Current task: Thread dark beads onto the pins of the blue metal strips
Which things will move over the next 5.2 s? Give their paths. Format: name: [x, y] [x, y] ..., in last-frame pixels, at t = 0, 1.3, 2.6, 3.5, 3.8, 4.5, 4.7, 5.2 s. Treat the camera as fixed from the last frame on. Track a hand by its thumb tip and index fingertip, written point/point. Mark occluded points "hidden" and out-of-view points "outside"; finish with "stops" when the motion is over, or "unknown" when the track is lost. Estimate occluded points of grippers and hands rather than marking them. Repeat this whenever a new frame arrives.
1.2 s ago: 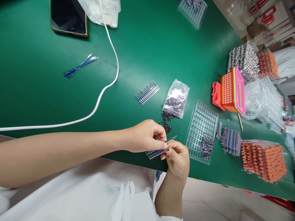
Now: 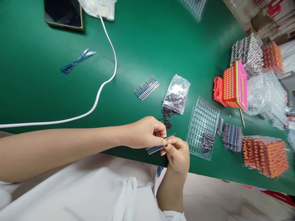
blue metal strip with pins: [157, 148] [167, 151] [164, 125] [163, 126] [163, 127] [172, 142] stops
left hand: [168, 143]/[161, 145] [169, 150]/[165, 153] [170, 120]/[165, 119] [170, 122]/[166, 122] [170, 122]/[166, 123] [173, 141]/[172, 143] [174, 141]/[172, 143] [174, 139]/[171, 138]
right hand: [167, 144]/[166, 143] [173, 154]/[170, 152] [172, 137]/[170, 132] [168, 135]/[166, 131] [170, 134]/[167, 135] [180, 139]/[178, 139] [179, 140]/[179, 139] [176, 141]/[179, 137]

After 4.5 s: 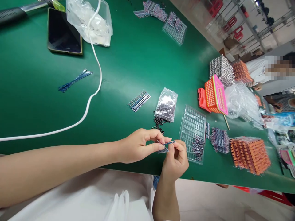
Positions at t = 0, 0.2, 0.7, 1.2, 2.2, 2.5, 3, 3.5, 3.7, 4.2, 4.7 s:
blue metal strip with pins: [164, 148] [164, 148] [162, 148] [161, 144] [162, 146] [159, 148] [157, 149] [156, 151] stops
left hand: [165, 147]/[164, 149] [165, 146]/[164, 148] [165, 144]/[163, 144] [165, 141]/[162, 141] [165, 144]/[162, 143] [164, 144]/[162, 143] [162, 145]/[160, 147] [162, 146]/[158, 151] [161, 146]/[157, 151] [161, 147]/[156, 154] [161, 148]/[157, 154]
right hand: [171, 145]/[170, 145] [170, 146]/[170, 145] [168, 147]/[170, 143] [168, 147]/[168, 146] [169, 146]/[169, 146] [167, 146]/[166, 146] [164, 148]/[163, 148] [163, 149]/[163, 148] [162, 149]/[162, 148] stops

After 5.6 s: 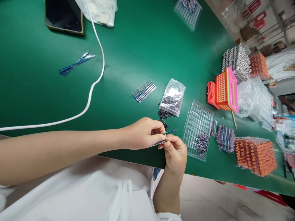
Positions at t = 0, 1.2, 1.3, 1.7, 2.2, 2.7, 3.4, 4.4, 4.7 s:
blue metal strip with pins: [159, 142] [161, 130] [162, 138] [166, 139] [164, 141] [164, 142] [163, 141] [165, 137] [165, 138]
left hand: [166, 138]/[161, 141] [167, 128]/[163, 131] [168, 135]/[166, 137] [167, 141]/[168, 144] [165, 142]/[169, 146] [165, 142]/[168, 146] [166, 143]/[168, 146] [169, 137]/[167, 138] [168, 139]/[167, 140]
right hand: [166, 142]/[166, 140] [170, 139]/[170, 139] [170, 139]/[170, 139] [170, 141]/[172, 139] [170, 141]/[173, 138] [170, 140]/[171, 141] [172, 141]/[173, 140] [170, 143]/[171, 143] [169, 143]/[170, 143]

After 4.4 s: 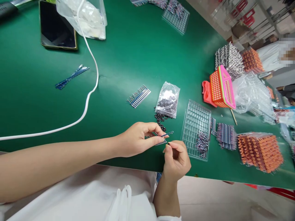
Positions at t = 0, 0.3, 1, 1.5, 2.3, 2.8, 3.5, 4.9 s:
blue metal strip with pins: [161, 139] [161, 140] [160, 143] [157, 148] [156, 147] [156, 149] [156, 149] [159, 140]
left hand: [165, 140]/[163, 141] [164, 142]/[164, 142] [164, 141]/[161, 143] [164, 144]/[160, 143] [163, 142]/[160, 143] [162, 144]/[159, 146] [163, 143]/[159, 147] [161, 139]/[160, 143]

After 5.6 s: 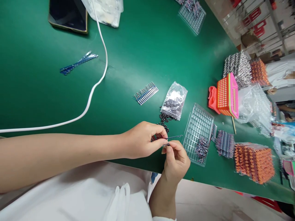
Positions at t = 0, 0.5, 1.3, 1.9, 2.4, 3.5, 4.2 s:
blue metal strip with pins: [163, 142] [162, 142] [160, 148] [160, 148] [160, 148] [158, 151] [157, 152]
left hand: [167, 141]/[165, 145] [166, 142]/[164, 146] [168, 143]/[163, 146] [169, 144]/[163, 145] [168, 143]/[163, 144] [167, 146]/[162, 150] [165, 147]/[160, 150]

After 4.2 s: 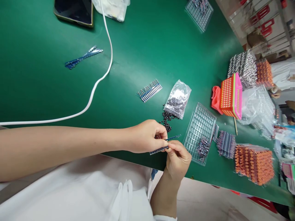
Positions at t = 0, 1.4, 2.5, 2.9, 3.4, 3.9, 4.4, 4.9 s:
blue metal strip with pins: [159, 149] [169, 142] [169, 144] [164, 147] [162, 148] [167, 144] [167, 142] [167, 131]
small metal pin with dark bead: hidden hidden hidden hidden hidden hidden [172, 143] [211, 145]
left hand: [168, 145]/[163, 148] [172, 144]/[174, 145] [171, 144]/[174, 142] [171, 144]/[173, 139] [172, 142]/[172, 137] [171, 141]/[170, 143] [173, 138]/[165, 141] [172, 126]/[166, 128]
right hand: [166, 146]/[168, 146] [172, 148]/[178, 145] [171, 147]/[175, 146] [172, 147]/[172, 145] [174, 146]/[170, 145] [174, 146]/[172, 145] [177, 149]/[175, 147] [214, 148]/[212, 146]

